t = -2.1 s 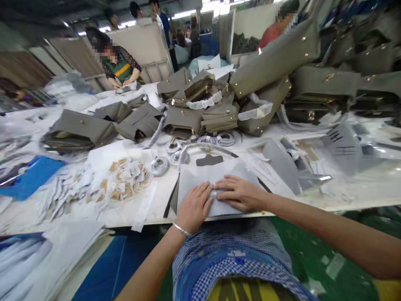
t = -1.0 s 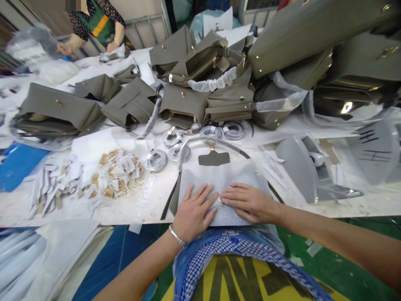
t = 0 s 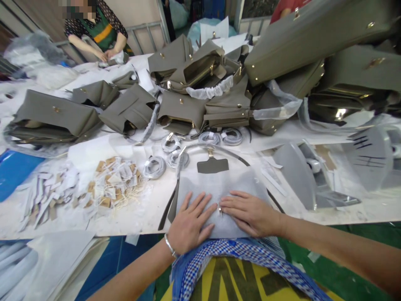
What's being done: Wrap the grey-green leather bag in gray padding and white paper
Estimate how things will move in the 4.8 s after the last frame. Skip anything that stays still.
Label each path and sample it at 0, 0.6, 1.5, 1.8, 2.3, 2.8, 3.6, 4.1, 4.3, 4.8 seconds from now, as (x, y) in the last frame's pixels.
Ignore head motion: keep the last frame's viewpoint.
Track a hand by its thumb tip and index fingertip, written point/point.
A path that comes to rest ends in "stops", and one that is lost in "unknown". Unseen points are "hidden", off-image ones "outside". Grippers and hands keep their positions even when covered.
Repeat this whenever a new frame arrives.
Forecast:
gray padding sheet: (222, 203) (218, 185) (218, 196) (219, 199) (225, 203) (225, 206) (221, 209) (218, 209) (216, 209) (212, 209)
left hand: (214, 225)/(219, 204) (203, 187)/(203, 175) (205, 186)/(197, 188) (206, 189)/(199, 186) (221, 219)/(222, 192) (223, 218)/(223, 193) (222, 221)/(219, 204) (223, 238)/(228, 224) (221, 237)/(228, 222) (217, 232)/(226, 221)
right hand: (237, 219)/(220, 211) (231, 187)/(225, 175) (225, 183)/(231, 181) (223, 184)/(230, 182) (222, 183)/(229, 181) (209, 158)/(210, 153) (227, 205)/(211, 203) (226, 208)/(212, 203) (223, 209)/(214, 206) (218, 209)/(218, 204)

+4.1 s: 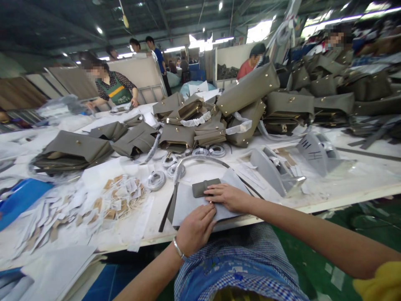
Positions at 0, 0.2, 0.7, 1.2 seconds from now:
right hand: (217, 202)/(205, 199) (214, 202)/(207, 201) (210, 203)/(211, 200) (257, 151)/(252, 150)

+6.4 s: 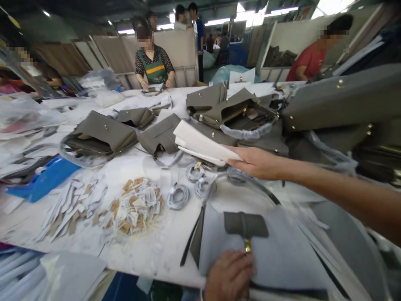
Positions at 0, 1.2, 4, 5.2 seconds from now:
grey-green leather bag: hidden (254, 263) (232, 239) (260, 261)
gray padding sheet: hidden (258, 264) (234, 238) (259, 249)
stack of white paper strips: (204, 144) (198, 158) stops
folded white paper strip: hidden (238, 262) (243, 254) (265, 259)
right hand: (228, 163)/(218, 148) (265, 282)/(250, 259) outside/(60, 279) outside

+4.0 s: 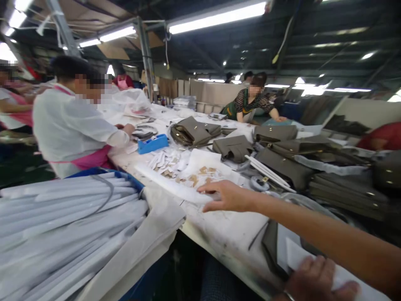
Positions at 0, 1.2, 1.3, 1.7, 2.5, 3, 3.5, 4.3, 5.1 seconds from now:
grey-green leather bag: (313, 255) (360, 291) (361, 290) (361, 291) (348, 283) (345, 282) (353, 289) outside (363, 259)
gray padding sheet: (316, 255) (359, 276) (360, 276) (357, 279) (349, 279) (348, 277) (372, 294) (355, 264) (338, 240)
folded white paper strip: (332, 276) (368, 292) (370, 291) (371, 292) (346, 285) (345, 283) (363, 297) (347, 269) (320, 247)
white paper roll: (172, 186) outside outside outside outside (315, 293) (323, 296) outside (359, 275)
left hand: outside/(350, 287) (342, 300)/(360, 284) outside/(362, 284) outside/(364, 286) outside/(366, 296) outside outside outside/(396, 298) (332, 268)/(353, 253)
right hand: (202, 214)/(195, 194) outside outside outside outside outside outside outside (399, 261)/(389, 260)

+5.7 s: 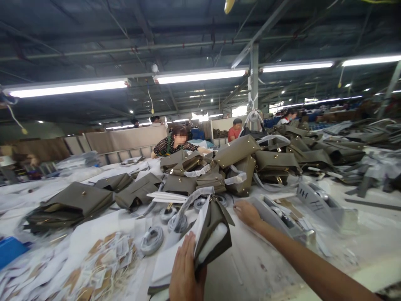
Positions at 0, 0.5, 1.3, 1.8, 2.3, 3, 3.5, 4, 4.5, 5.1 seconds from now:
grey-green leather bag: (204, 236) (205, 234) (203, 235) (200, 230) (213, 260) (213, 256) (208, 256) stops
gray padding sheet: (188, 234) (190, 232) (188, 234) (188, 225) (210, 254) (213, 252) (208, 253) stops
folded white paper strip: (179, 249) (182, 244) (178, 249) (179, 243) (208, 259) (211, 260) (209, 261) (209, 259) (209, 264) (210, 263)
white paper roll: (202, 255) (199, 255) (199, 253) (195, 250) hidden hidden hidden hidden hidden hidden
strip of clear tape: hidden hidden hidden hidden hidden (210, 210) (239, 232) (241, 270) (245, 277) (245, 258)
left hand: (197, 259)/(193, 238) (201, 258)/(195, 235) (197, 255)/(192, 233) (200, 253)/(189, 230) (227, 281)/(230, 258) (230, 281)/(231, 259) (227, 280)/(230, 256) (227, 280)/(232, 254) (229, 281)/(235, 259) (228, 281)/(236, 259)
right hand: (234, 208)/(233, 209) (234, 217)/(231, 211) (236, 263)/(230, 237) (235, 298)/(227, 261) (251, 274)/(244, 273) (207, 218)/(206, 216) (235, 243)/(229, 244) (251, 292)/(232, 260) (217, 241)/(215, 235) (227, 238)/(227, 241)

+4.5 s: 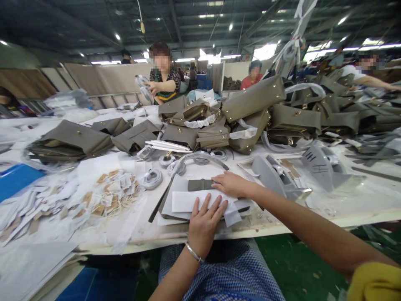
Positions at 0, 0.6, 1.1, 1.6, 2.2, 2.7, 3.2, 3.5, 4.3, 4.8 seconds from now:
strip of clear tape: (231, 212) (235, 201) (228, 195) (228, 194) (228, 194) (228, 194) (228, 194) (228, 194) hidden hidden
strip of clear tape: hidden hidden hidden (233, 241) (236, 242) (236, 242) (233, 241) (233, 234) (225, 193) (228, 189)
right hand: (211, 186)/(210, 181) (221, 185)/(220, 187) (228, 230)/(221, 224) (248, 256)/(239, 257) (241, 229)/(233, 218) (248, 226)/(234, 214) (241, 250)/(227, 244) (244, 265)/(230, 258) (222, 196)/(224, 195) (231, 185)/(229, 181)

